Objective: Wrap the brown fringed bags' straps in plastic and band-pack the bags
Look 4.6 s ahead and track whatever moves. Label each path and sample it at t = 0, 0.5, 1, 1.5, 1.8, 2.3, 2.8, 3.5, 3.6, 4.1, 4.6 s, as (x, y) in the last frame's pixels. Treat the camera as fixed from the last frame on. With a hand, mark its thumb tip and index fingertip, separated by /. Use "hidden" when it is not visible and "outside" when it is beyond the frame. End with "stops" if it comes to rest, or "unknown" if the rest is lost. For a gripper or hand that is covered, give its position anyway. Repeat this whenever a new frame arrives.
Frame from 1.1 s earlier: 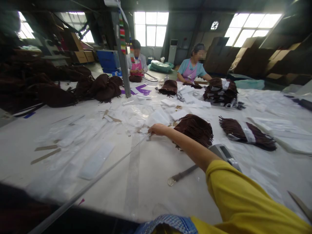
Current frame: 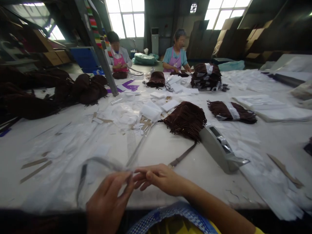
long brown bag strap: (90, 161) (104, 187) (99, 197) (99, 162) (93, 199) (87, 196) (88, 195) (94, 191) (113, 202) (111, 206) (106, 208)
clear plastic strap sleeve: (130, 175) (155, 166) (160, 179) (145, 156) (146, 185) (151, 168) (149, 169) (142, 189) (144, 186) (143, 190) (141, 189)
right hand: (146, 174)/(132, 175) (175, 175)/(172, 181) (193, 172)/(186, 176) (190, 151)/(184, 148) (184, 143)/(179, 143) (171, 144)/(168, 147) (173, 144)/(170, 142) (167, 167)/(161, 171) (167, 167)/(161, 171) (165, 171)/(162, 173) (164, 169)/(161, 170)

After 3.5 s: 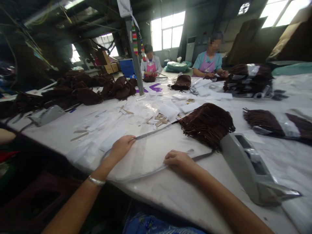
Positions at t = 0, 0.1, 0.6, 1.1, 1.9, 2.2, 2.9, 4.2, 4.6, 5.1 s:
long brown bag strap: (105, 158) (116, 175) (113, 176) (110, 176) (103, 170) (109, 167) (112, 168) (117, 121) (113, 139) (104, 145)
clear plastic strap sleeve: (141, 175) (144, 174) (142, 177) (140, 176) (135, 179) (135, 179) (135, 179) (142, 132) (143, 154) (140, 162)
left hand: (135, 142)/(136, 140) (135, 139)/(135, 136) (133, 133)/(137, 131) (150, 129)/(150, 129) (150, 126)/(151, 127) (155, 119)/(156, 121) (132, 137)/(132, 138) (117, 117)/(118, 115) (118, 142)/(116, 138) (104, 134)/(107, 128)
right hand: (170, 164)/(163, 166) (170, 164)/(163, 166) (167, 168)/(163, 168) (167, 165)/(163, 165) (162, 146)/(158, 144) (138, 136)/(139, 137) (134, 120)/(134, 126) (175, 141)/(170, 136) (199, 153)/(179, 148) (186, 155)/(176, 144)

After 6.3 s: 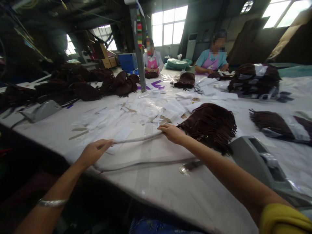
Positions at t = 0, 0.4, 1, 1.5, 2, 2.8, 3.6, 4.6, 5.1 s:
long brown bag strap: (100, 169) (103, 176) (106, 177) (115, 179) (121, 181) (114, 184) (109, 167) (116, 153) (107, 154)
clear plastic strap sleeve: (122, 166) (119, 175) (119, 179) (125, 178) (132, 179) (112, 196) (127, 186) (122, 170) (137, 168)
left hand: (112, 144)/(114, 144) (117, 151)/(118, 146) (136, 140)/(135, 141) (159, 132)/(158, 133) (169, 128)/(168, 129) (128, 161)/(125, 165) (113, 151)/(116, 142) (146, 188)/(151, 178) (126, 171)/(129, 166)
right hand: (162, 133)/(157, 131) (162, 133)/(160, 132) (169, 132)/(167, 129) (175, 129)/(169, 124) (174, 126)/(169, 122) (173, 129)/(171, 129) (151, 185)/(142, 179) (158, 182)/(149, 172) (184, 160)/(182, 161)

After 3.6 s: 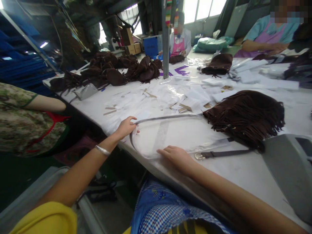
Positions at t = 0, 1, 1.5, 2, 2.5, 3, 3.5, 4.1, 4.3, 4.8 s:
long brown bag strap: (132, 138) (138, 127) (131, 127) (131, 129) (132, 129) (132, 129) (135, 128) (134, 128) (132, 129) (129, 129)
clear plastic strap sleeve: (144, 155) (142, 143) (154, 145) (172, 147) (173, 146) (157, 146) (154, 147) (154, 152) (152, 153) (144, 150)
left hand: (135, 127)/(137, 120) (159, 159)/(165, 153) (144, 144)/(147, 141) (163, 147)/(167, 145) (159, 144)/(158, 148) (185, 149)/(190, 147) (195, 146)/(195, 147) (200, 156)/(200, 155) (198, 160)/(202, 159) (180, 151)/(185, 147)
right hand: (163, 159)/(157, 152) (171, 157)/(163, 148) (199, 146)/(197, 146) (205, 153)/(197, 139) (218, 159)/(211, 150) (218, 153)/(211, 151) (222, 152)/(214, 146) (211, 147)/(214, 156) (206, 147)/(207, 151) (192, 150)/(189, 150)

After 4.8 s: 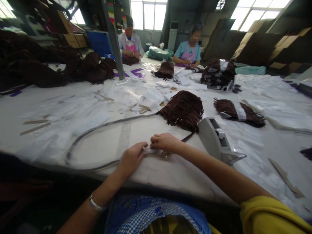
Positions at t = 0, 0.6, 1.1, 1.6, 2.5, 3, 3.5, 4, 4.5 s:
long brown bag strap: (72, 147) (73, 147) (74, 145) (79, 140) (90, 135) (95, 133) (101, 133) (107, 135) (111, 132)
clear plastic strap sleeve: (102, 166) (102, 166) (100, 165) (102, 163) (100, 164) (92, 151) (94, 153) (99, 156) (100, 151)
left hand: (144, 152)/(148, 146) (149, 153)/(154, 151) (146, 154)/(150, 148) (149, 152)/(151, 151) (152, 150)/(150, 146) (146, 148)/(151, 147) (146, 152)/(152, 147) (150, 154)/(151, 146) (146, 149)/(152, 150)
right hand: (155, 147)/(153, 148) (156, 141)/(156, 141) (153, 146)/(148, 149) (154, 145)/(150, 144) (156, 149)/(150, 145) (156, 150)/(152, 150) (155, 150)/(152, 151) stops

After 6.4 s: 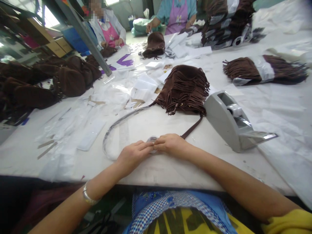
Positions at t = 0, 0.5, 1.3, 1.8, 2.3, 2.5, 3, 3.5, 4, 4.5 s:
long brown bag strap: (110, 129) (114, 134) (119, 126) (123, 127) (125, 127) (125, 129) (128, 129) (133, 124) (141, 126) (147, 128)
clear plastic strap sleeve: (105, 145) (110, 149) (116, 139) (120, 138) (123, 139) (122, 140) (126, 139) (130, 136) (148, 147) (150, 142)
left hand: (150, 153)/(153, 149) (153, 156)/(153, 150) (149, 155)/(150, 152) (149, 155)/(150, 151) (145, 156)/(153, 151) (146, 156)/(151, 151) (142, 156)/(149, 153) (142, 156)/(149, 152) (144, 156)/(150, 152) (144, 149)/(149, 147)
right hand: (156, 150)/(154, 150) (159, 153)/(155, 152) (158, 155)/(152, 153) (159, 157)/(151, 153) (158, 154)/(150, 152) (157, 154)/(150, 152) (159, 153)/(153, 155) (158, 154)/(152, 155) (158, 155)/(154, 157) (160, 151)/(154, 151)

